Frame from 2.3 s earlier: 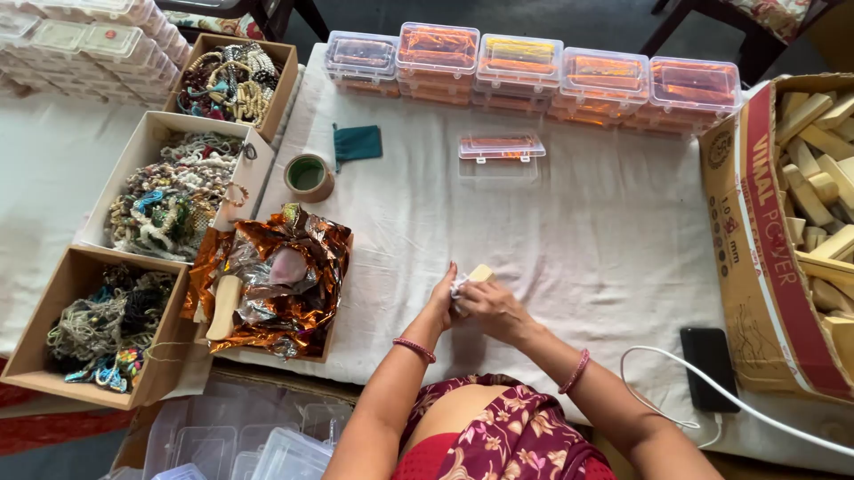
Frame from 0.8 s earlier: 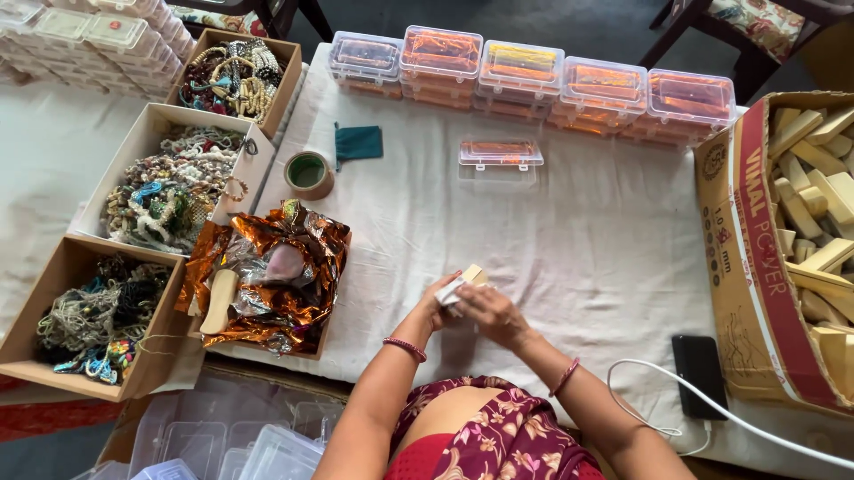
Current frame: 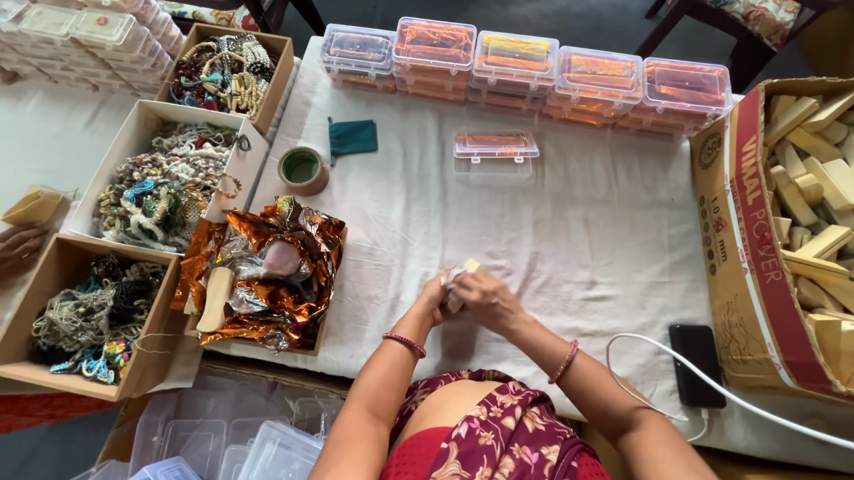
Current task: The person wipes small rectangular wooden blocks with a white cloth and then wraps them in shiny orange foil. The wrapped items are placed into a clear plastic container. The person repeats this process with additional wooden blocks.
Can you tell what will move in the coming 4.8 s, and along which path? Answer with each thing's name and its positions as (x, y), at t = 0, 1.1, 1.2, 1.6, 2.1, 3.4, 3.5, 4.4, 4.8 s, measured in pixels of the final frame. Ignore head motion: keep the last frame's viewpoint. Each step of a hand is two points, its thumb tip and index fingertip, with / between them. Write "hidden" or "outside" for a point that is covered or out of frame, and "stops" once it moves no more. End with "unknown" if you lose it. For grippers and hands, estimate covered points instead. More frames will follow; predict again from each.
pair of small wooden blocks: (466, 272) (448, 279) (442, 275) (454, 253) (465, 262) hidden hidden (458, 265) (454, 286)
white cloth: (454, 285) (489, 298) (482, 296) (442, 291) (449, 284) (465, 292) (463, 293) (454, 301) (473, 286)
left hand: (454, 265)/(466, 275) (453, 274)/(433, 246) (442, 263)/(428, 247) (446, 263)/(466, 257) (450, 265)/(457, 249) (460, 271)/(464, 258) (458, 272)/(463, 259) (429, 253)/(460, 254) (428, 254)/(464, 259)
right hand: (461, 296)/(455, 287) (486, 291)/(472, 280) (479, 290)/(464, 280) (459, 284)/(456, 270) (453, 301)/(453, 288) (364, 453)/(333, 447) (396, 354)/(380, 337) (456, 289)/(449, 277) (467, 276)/(465, 262)

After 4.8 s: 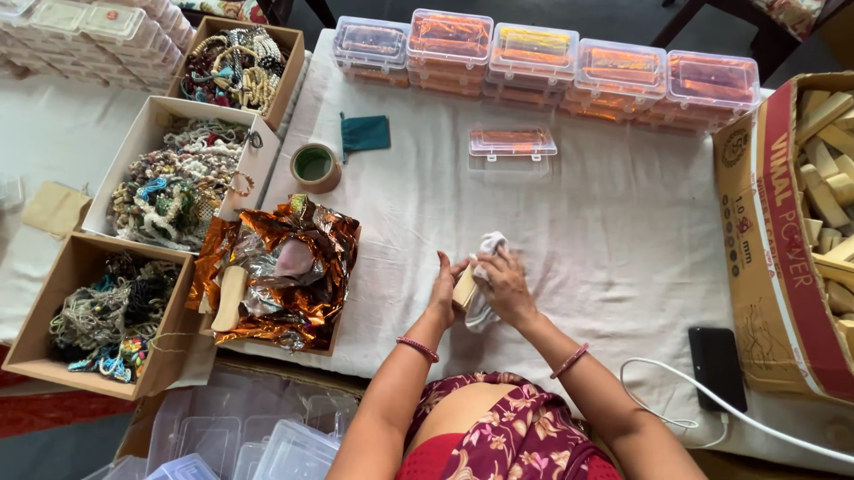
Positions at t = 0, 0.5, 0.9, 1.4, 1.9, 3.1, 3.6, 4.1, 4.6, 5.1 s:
pair of small wooden blocks: (464, 285) (473, 267) (466, 277) (468, 287) (475, 274) (494, 249) stops
white cloth: (484, 287) (464, 293) (473, 303) (490, 276) (489, 298) (478, 279) (490, 276) (493, 267) (489, 263) (484, 286)
left hand: (438, 253)/(474, 258) (461, 255)/(476, 264) (461, 260)/(475, 260) (467, 265)/(477, 266) (484, 281)/(479, 256) (478, 255)/(502, 245) (481, 254)/(491, 240) (510, 282)/(501, 276) (496, 274)/(497, 254) (482, 254)/(477, 232)
right hand: (478, 277)/(476, 262) (463, 320)/(448, 315) (478, 290)/(471, 272) (503, 256)/(504, 241) (499, 265)/(492, 258) (475, 283)/(471, 265) (497, 268)/(512, 244) (492, 242)/(494, 241) (505, 243)/(496, 241) (495, 267)/(503, 240)

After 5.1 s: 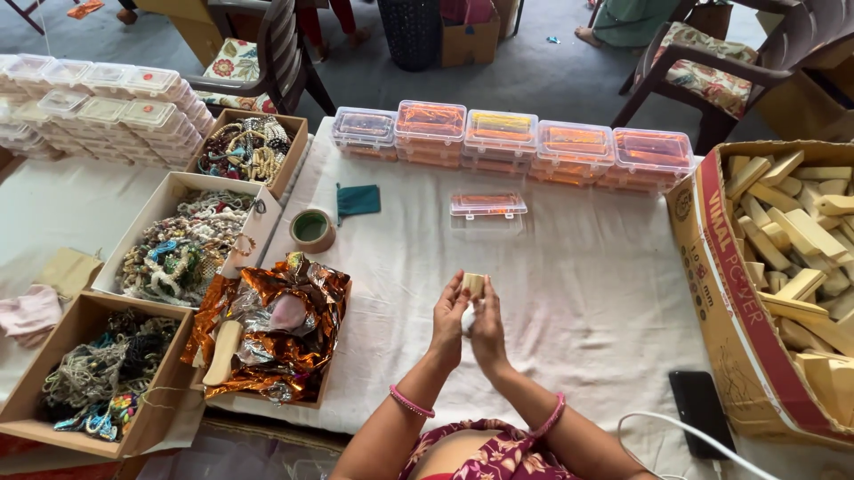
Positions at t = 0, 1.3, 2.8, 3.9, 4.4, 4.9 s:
pair of small wooden blocks: (474, 285) (491, 275) (496, 322) (491, 297) (488, 302) (486, 308)
white cloth: (470, 321) (478, 311) (497, 291) (510, 299) (483, 285) (485, 293)
left hand: (465, 290)/(461, 271) (481, 306)/(488, 284) (494, 313)/(501, 298) (496, 308)/(494, 280) (453, 285)/(458, 274) (458, 284)/(473, 278)
right hand: (478, 302)/(485, 278) (485, 281)/(503, 248) (502, 268)/(504, 284) (506, 262)/(500, 270) (462, 297)/(458, 286) (460, 310)/(460, 288)

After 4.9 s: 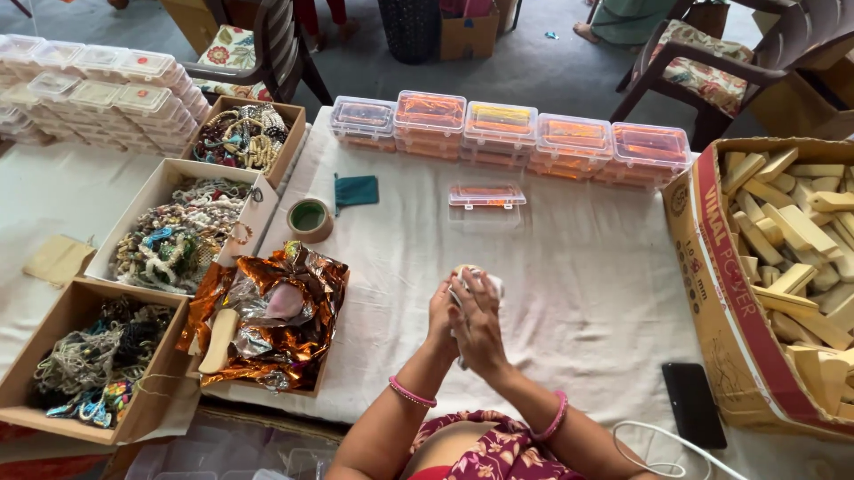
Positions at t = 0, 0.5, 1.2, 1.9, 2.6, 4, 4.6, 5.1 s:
pair of small wooden blocks: (483, 301) (480, 307) (482, 306) (483, 306) hidden hidden (470, 280) (468, 292)
white cloth: (483, 285) (495, 300) (499, 297) (486, 279) (481, 280) (504, 311) (490, 300) (494, 298)
left hand: (456, 277)/(471, 272) (496, 312)/(489, 288) (502, 316)/(501, 290) (503, 313)/(496, 293) (501, 312)/(496, 290) (500, 308)/(499, 298) (451, 292)/(465, 283) (463, 293)/(481, 295)
right hand: (458, 302)/(459, 281) (482, 267)/(480, 289) (494, 264)/(483, 279) (494, 269)/(491, 266) (496, 271)/(483, 276) (490, 276)/(477, 287) (452, 307)/(445, 287) (467, 291)/(465, 284)

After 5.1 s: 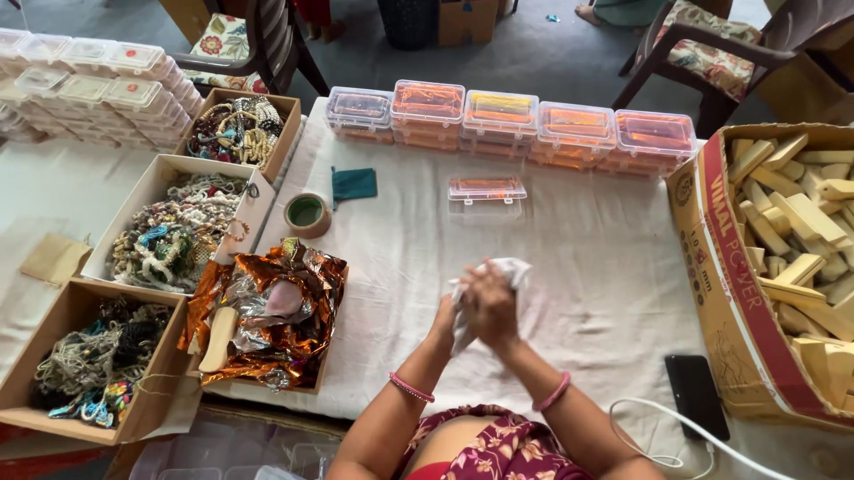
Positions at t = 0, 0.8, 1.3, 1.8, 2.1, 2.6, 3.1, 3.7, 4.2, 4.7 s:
pair of small wooden blocks: (467, 286) (463, 308) (459, 295) (455, 282) (453, 275) (482, 302) stops
white cloth: (494, 293) (486, 299) (468, 310) (464, 311) (484, 330) (546, 316) (528, 294) stops
orange and silver foil sheet: hidden hidden hidden hidden hidden hidden hidden (308, 295) (309, 294) (314, 272)
left hand: (463, 288)/(481, 289) (465, 284)/(469, 285) (445, 282)/(473, 281) (456, 285)/(474, 281) (448, 258)/(441, 253) (479, 309)/(463, 279) (286, 313)/(265, 298) (295, 296)/(279, 280) (298, 302)/(276, 283) (295, 293)/(260, 282)
right hand: (466, 287)/(464, 280) (488, 277)/(486, 284) (460, 305)/(457, 291) (450, 297)/(455, 273) (494, 313)/(479, 294) (505, 312)/(515, 281) (398, 332)/(389, 319) (322, 304)/(306, 292) (323, 295)/(318, 297) (367, 267)/(362, 265)

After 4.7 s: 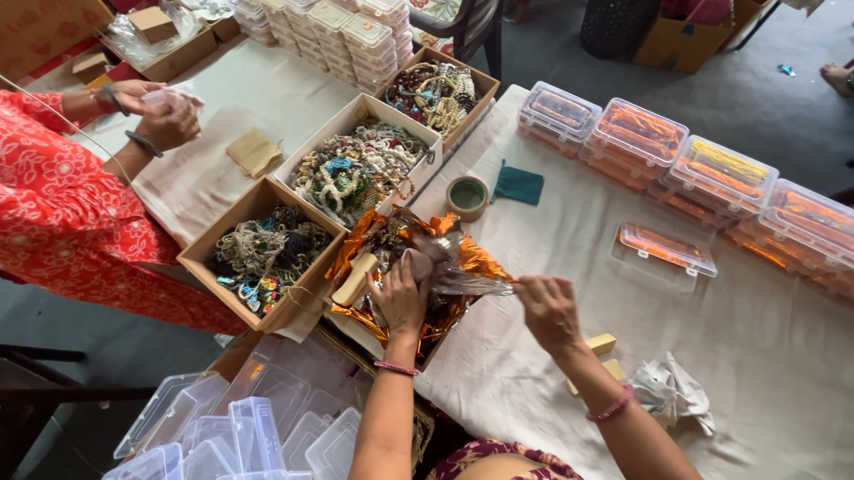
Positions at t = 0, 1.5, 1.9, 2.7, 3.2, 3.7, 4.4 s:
pair of small wooden blocks: (602, 357) (568, 353) (604, 342) (561, 326) (564, 348) (573, 361) (575, 360)
orange and silver foil sheet: (464, 271) (532, 296) (538, 300) (567, 312) (573, 320) stops
left hand: (429, 276)/(405, 253) (527, 328)/(540, 316) (544, 346)/(553, 332) (563, 373)/(565, 372) (577, 375)/(570, 368) (556, 369)/(572, 349) (565, 370)/(571, 350)
right hand: (521, 291)/(517, 287) (597, 363)/(582, 328) (606, 358)/(618, 338) (573, 340)/(574, 320) (567, 365)/(572, 338) (583, 396)/(591, 387) (594, 378)/(600, 371)

